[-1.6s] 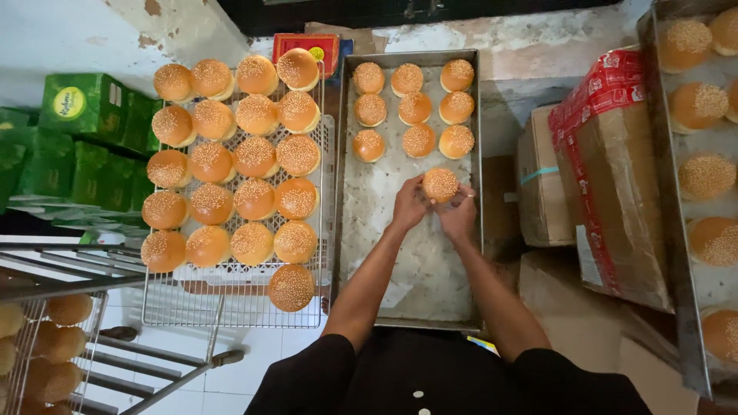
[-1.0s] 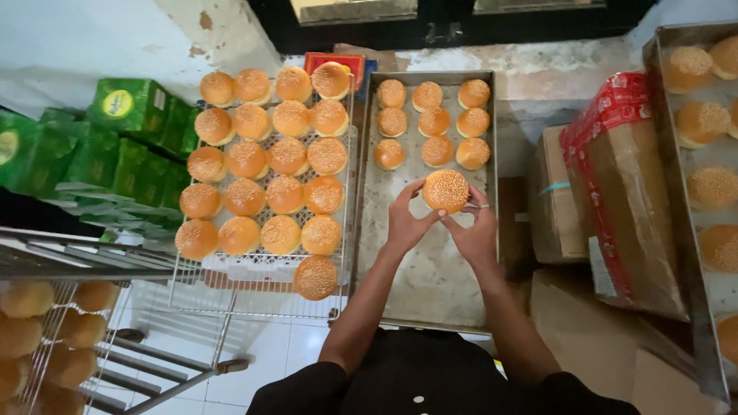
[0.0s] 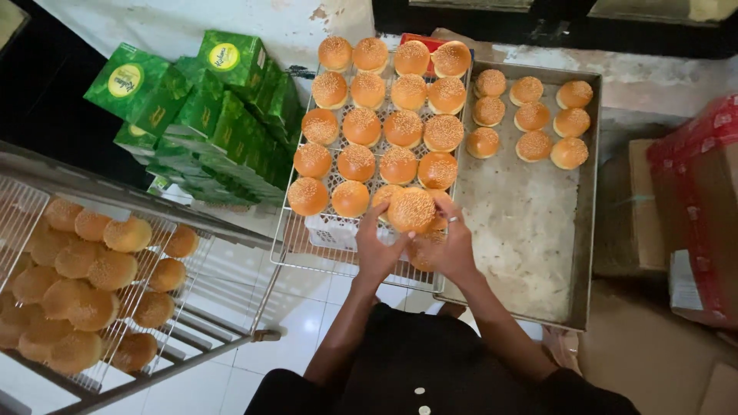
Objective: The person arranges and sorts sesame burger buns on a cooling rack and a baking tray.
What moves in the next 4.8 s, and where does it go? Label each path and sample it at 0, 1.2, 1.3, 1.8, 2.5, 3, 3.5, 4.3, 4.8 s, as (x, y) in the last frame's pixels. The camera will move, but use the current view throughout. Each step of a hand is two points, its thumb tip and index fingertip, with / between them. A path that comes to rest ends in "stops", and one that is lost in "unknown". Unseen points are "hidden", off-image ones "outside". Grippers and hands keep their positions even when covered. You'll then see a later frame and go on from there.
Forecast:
sesame burger bun: (411, 210) (386, 239) (386, 239) (380, 243) stops
sesame burger bun: (533, 146) (533, 146) (533, 146) (533, 146) (533, 146) (533, 146) (536, 148) (560, 165) (545, 184)
left hand: (412, 233)/(387, 204) (379, 260)/(362, 230) (379, 259)/(362, 227) (407, 258)/(388, 219) (563, 228)/(542, 193) (558, 164)/(525, 141) (553, 150)/(534, 143) (581, 178)/(559, 149) (564, 209)/(539, 166)
right hand: (411, 236)/(437, 198) (378, 264)/(395, 234) (378, 263)/(395, 232) (427, 250)/(457, 224) (555, 215)/(587, 197) (549, 160)/(582, 138) (554, 155)/(576, 131) (570, 182)/(605, 153) (557, 207)/(604, 176)

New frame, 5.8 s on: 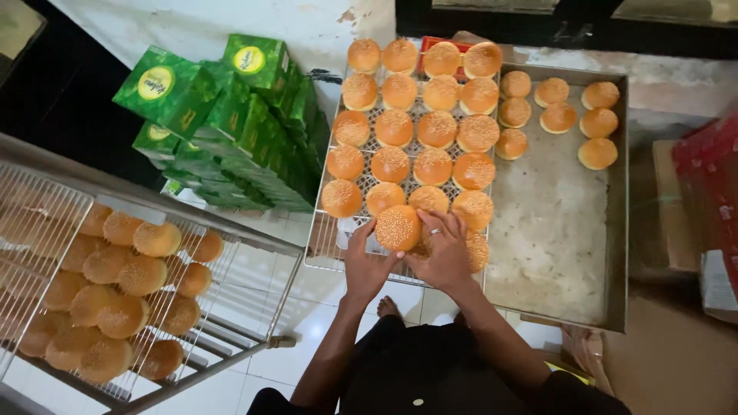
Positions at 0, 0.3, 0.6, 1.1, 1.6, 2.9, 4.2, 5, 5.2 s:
sesame burger bun: (398, 228) (381, 237) stops
sesame burger bun: (511, 144) (511, 144) (511, 144) (511, 144) (511, 144) (511, 144) (515, 144) (550, 171) (536, 182)
left hand: (402, 253)/(374, 220) (383, 261)/(359, 229) (378, 262)/(356, 230) (377, 262)/(356, 234) (377, 258)/(357, 231) (583, 178)/(550, 157) (545, 152)/(517, 132) (592, 184)/(561, 153) (577, 200)/(545, 166)
right hand: (398, 253)/(420, 212) (373, 263)/(397, 221) (372, 263)/(392, 218) (372, 265)/(390, 226) (379, 264)/(396, 226) (566, 172)/(592, 145) (543, 148)/(549, 123) (583, 184)/(618, 148) (567, 198)/(605, 159)

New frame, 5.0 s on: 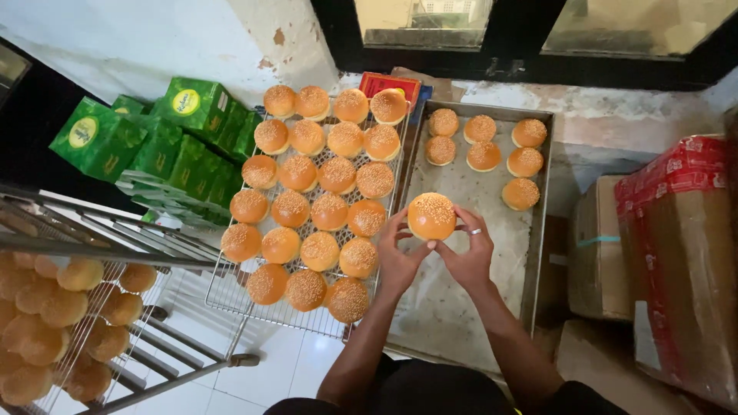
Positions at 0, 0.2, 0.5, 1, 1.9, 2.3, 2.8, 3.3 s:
sesame burger bun: (431, 217) (407, 230) (353, 246) (251, 264) (240, 277) (244, 275) (251, 277) (251, 277)
left hand: (434, 241)/(408, 208) (405, 260)/(374, 226) (331, 274)/(310, 251) (219, 294)/(194, 275) (202, 303)/(184, 283) (204, 297)/(192, 282) (210, 243)/(227, 240) (232, 229)/(244, 233)
right hand: (428, 239)/(455, 205) (398, 258)/(426, 221) (336, 276)/(356, 240) (221, 295)/(231, 257) (190, 307)/(209, 271) (199, 299)/(213, 273) (339, 257)/(348, 249) (384, 267)/(381, 262)

